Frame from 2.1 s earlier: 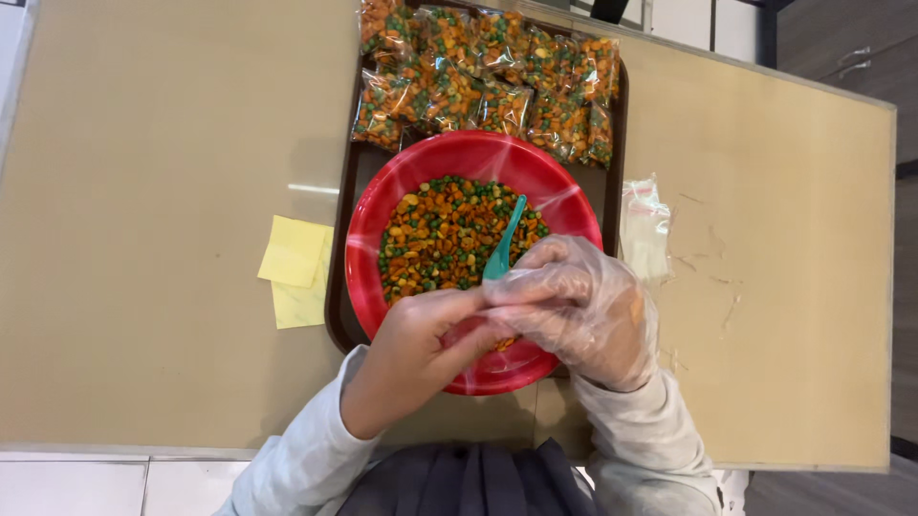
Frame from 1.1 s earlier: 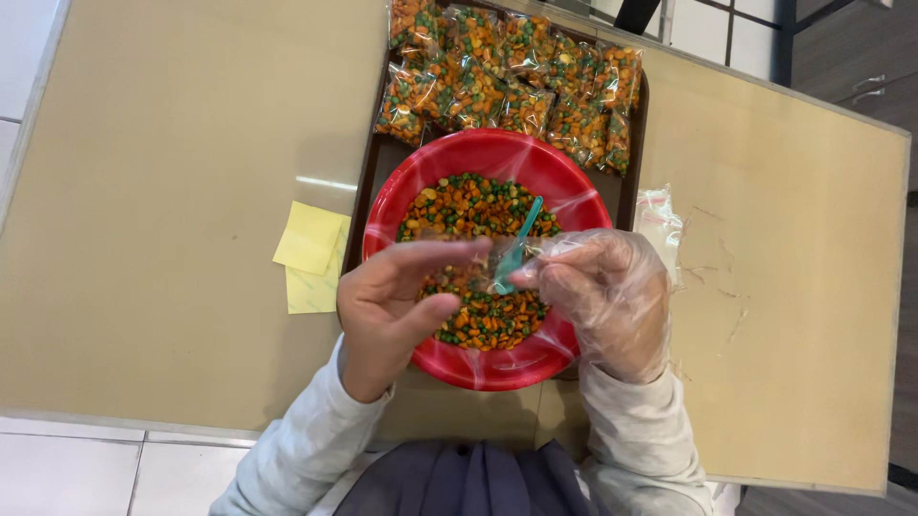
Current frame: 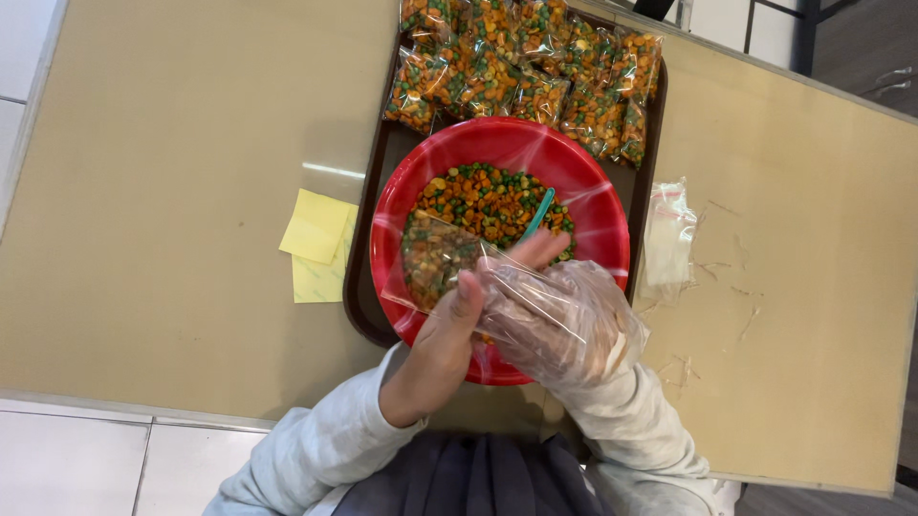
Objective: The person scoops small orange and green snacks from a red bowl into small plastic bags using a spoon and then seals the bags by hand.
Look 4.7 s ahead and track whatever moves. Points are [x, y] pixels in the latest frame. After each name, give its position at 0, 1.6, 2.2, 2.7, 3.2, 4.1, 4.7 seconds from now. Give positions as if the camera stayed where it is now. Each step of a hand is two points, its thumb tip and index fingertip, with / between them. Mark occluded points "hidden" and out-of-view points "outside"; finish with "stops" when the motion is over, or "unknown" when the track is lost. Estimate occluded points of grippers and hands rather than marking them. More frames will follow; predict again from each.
teal plastic spoon: [535, 222] [485, 236] [510, 257] [531, 289] [553, 262] [550, 270] [582, 270]
small clear plastic bag: [480, 284] [393, 265] [398, 263] [420, 262] [469, 273] [482, 278] [535, 290]
left hand: [466, 277]/[546, 235] [365, 233]/[330, 211] [370, 229]/[346, 208] [404, 229]/[384, 202] [467, 260]/[431, 230] [480, 262]/[456, 225] [544, 325]/[531, 249]
right hand: [557, 304]/[569, 266] [531, 259]/[525, 242] [518, 254]/[517, 254] [551, 285]/[566, 310] [586, 249]/[575, 253] [573, 282]/[576, 280] [663, 257]/[636, 291]

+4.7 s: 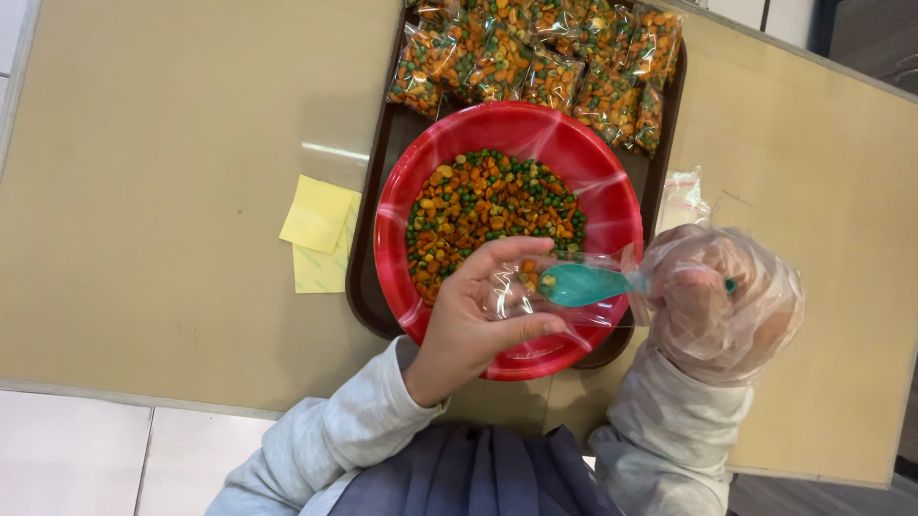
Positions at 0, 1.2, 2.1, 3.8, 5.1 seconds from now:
teal plastic spoon: [620, 284] [544, 257] [641, 266] [526, 268] [643, 273]
small clear plastic bag: [552, 290] [494, 250] [531, 277] [504, 229] [561, 278]
left hand: [561, 326]/[548, 246] [501, 281]/[472, 215] [531, 309]/[513, 237] [446, 237]/[468, 214] [504, 274]/[537, 256]
right hand: [696, 262]/[659, 293] [558, 222]/[544, 244] [735, 233]/[737, 228] [539, 243]/[535, 234] [708, 252]/[670, 299]

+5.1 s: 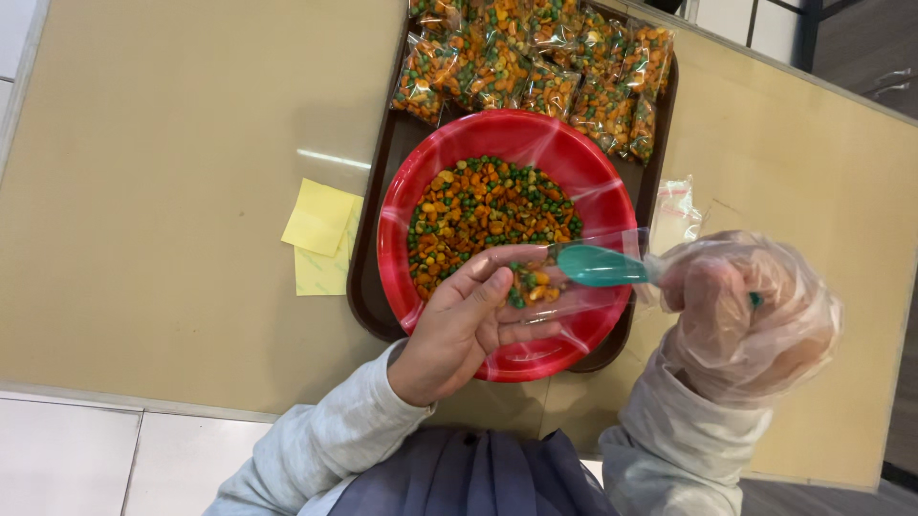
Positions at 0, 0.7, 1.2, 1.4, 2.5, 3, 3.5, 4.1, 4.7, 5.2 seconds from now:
teal plastic spoon: [643, 272] [536, 271] [530, 267] [577, 252] [589, 206] [467, 289] [522, 282] [539, 268] [641, 260] [627, 260]
small clear plastic bag: [562, 278] [507, 245] [500, 238] [501, 243] [463, 223] [458, 221] [483, 235] [490, 242] [539, 275] [541, 280]
left hand: [506, 275]/[538, 257] [459, 255]/[486, 225] [457, 250]/[486, 222] [455, 252]/[485, 228] [410, 224]/[446, 199] [400, 223]/[436, 198] [424, 230]/[458, 209] [440, 238]/[475, 219] [484, 264]/[519, 249] [491, 270]/[527, 256]
right hand: [705, 251]/[668, 297] [574, 243]/[558, 212] [549, 242]/[535, 241] [633, 225]/[605, 224] [605, 231]/[594, 209] [492, 306]/[473, 291] [545, 270]/[532, 273] [583, 247]/[551, 237] [744, 203]/[702, 236] [712, 222]/[670, 255]

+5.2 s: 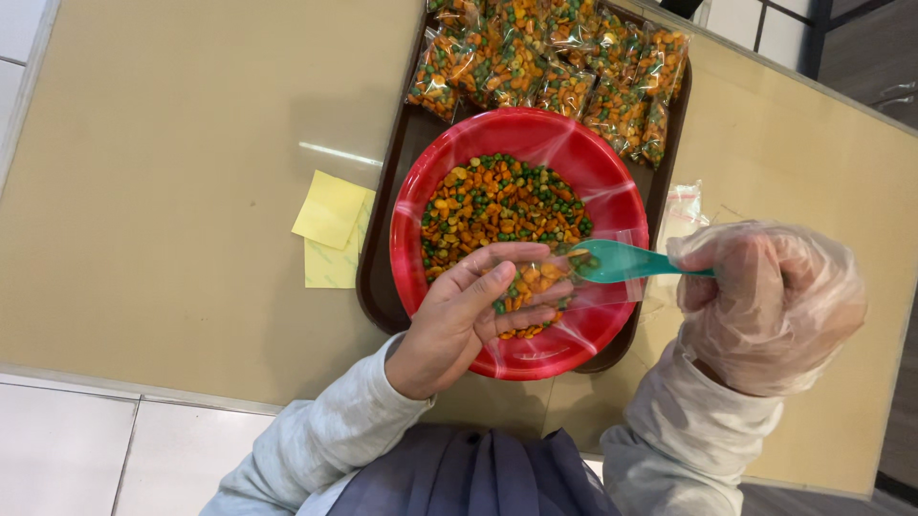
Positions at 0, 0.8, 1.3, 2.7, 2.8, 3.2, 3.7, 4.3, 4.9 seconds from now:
teal plastic spoon: [645, 262] [648, 244] [503, 297] [632, 252] [633, 252] [688, 238] [503, 300] [567, 276] [650, 264]
small clear plastic bag: [556, 280] [512, 246] [505, 231] [552, 265] [552, 265] [529, 234] [517, 229] [521, 238] [557, 268]
left hand: [508, 268]/[543, 256] [477, 256]/[497, 217] [470, 246]/[486, 209] [521, 268]/[534, 237] [521, 267]/[534, 237] [492, 244]/[507, 212] [479, 240]/[494, 205] [483, 252]/[502, 217] [523, 283]/[535, 240]
right hand: [735, 228]/[688, 260] [724, 220]/[677, 234] [517, 271]/[509, 260] [709, 211]/[656, 242] [713, 213]/[662, 241] [809, 215]/[724, 245] [510, 275]/[543, 261] [615, 252]/[610, 243] [738, 227]/[677, 260]

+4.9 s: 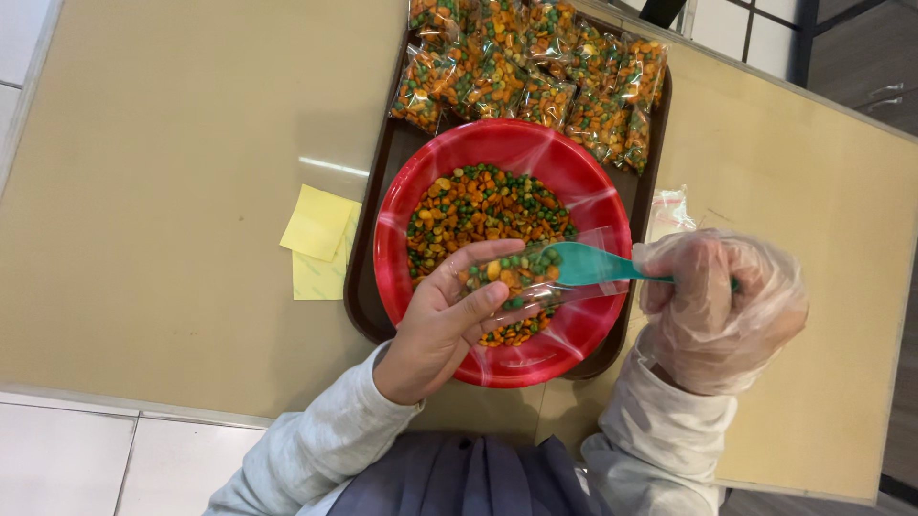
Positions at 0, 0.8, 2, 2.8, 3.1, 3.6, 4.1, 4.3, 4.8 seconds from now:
teal plastic spoon: [624, 268] [613, 285] [482, 311] [659, 245] [618, 283] [602, 314] [696, 288] [563, 289] [530, 287]
small clear plastic bag: [536, 274] [539, 287] [463, 242] [517, 274] [540, 292] [532, 305] [503, 272] [494, 263] [491, 257]
left hand: [503, 290]/[515, 247] [510, 307]/[530, 248] [438, 263]/[453, 210] [489, 287]/[511, 245] [482, 268]/[536, 263] [509, 308]/[541, 279] [493, 295]/[517, 248] [484, 285]/[505, 239] [482, 270]/[500, 227]
right hand: [704, 230]/[652, 263] [682, 262]/[642, 289] [489, 286]/[491, 262] [765, 189]/[704, 233] [706, 246]/[660, 288] [586, 332]/[600, 310] [751, 293]/[707, 289] [545, 282]/[544, 273] [528, 260]/[529, 243]

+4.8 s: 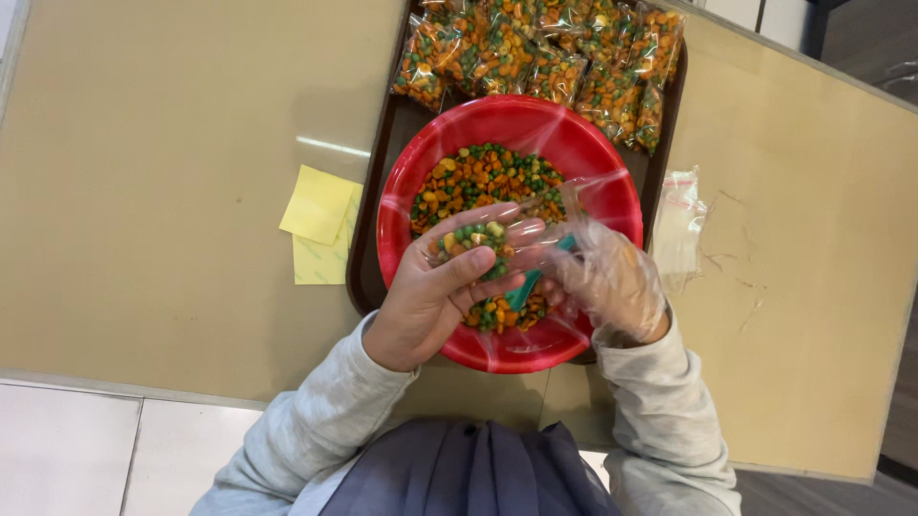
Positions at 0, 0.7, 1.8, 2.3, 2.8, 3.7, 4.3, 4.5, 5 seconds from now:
teal plastic spoon: [538, 271] [658, 234] [667, 252] [611, 249] [544, 273] [657, 249] [660, 260] [663, 270] [583, 271]
small clear plastic bag: [501, 241] [535, 256] [546, 261] [495, 225] [500, 230] [540, 265] [541, 268] [535, 271] [500, 247]
left hand: [492, 255]/[510, 210] [521, 266]/[544, 235] [540, 283]/[557, 237] [489, 251]/[502, 202] [490, 254]/[507, 203] [525, 282]/[552, 239] [529, 289]/[554, 237] [532, 293]/[555, 235] [472, 273]/[504, 223]
right hand: [536, 244]/[537, 226] [710, 189]/[663, 225] [705, 221]/[681, 251] [631, 222]/[615, 229] [554, 267]/[543, 252] [690, 216]/[670, 236] [684, 242]/[688, 263] [693, 255]/[706, 266] [576, 256]/[599, 244]

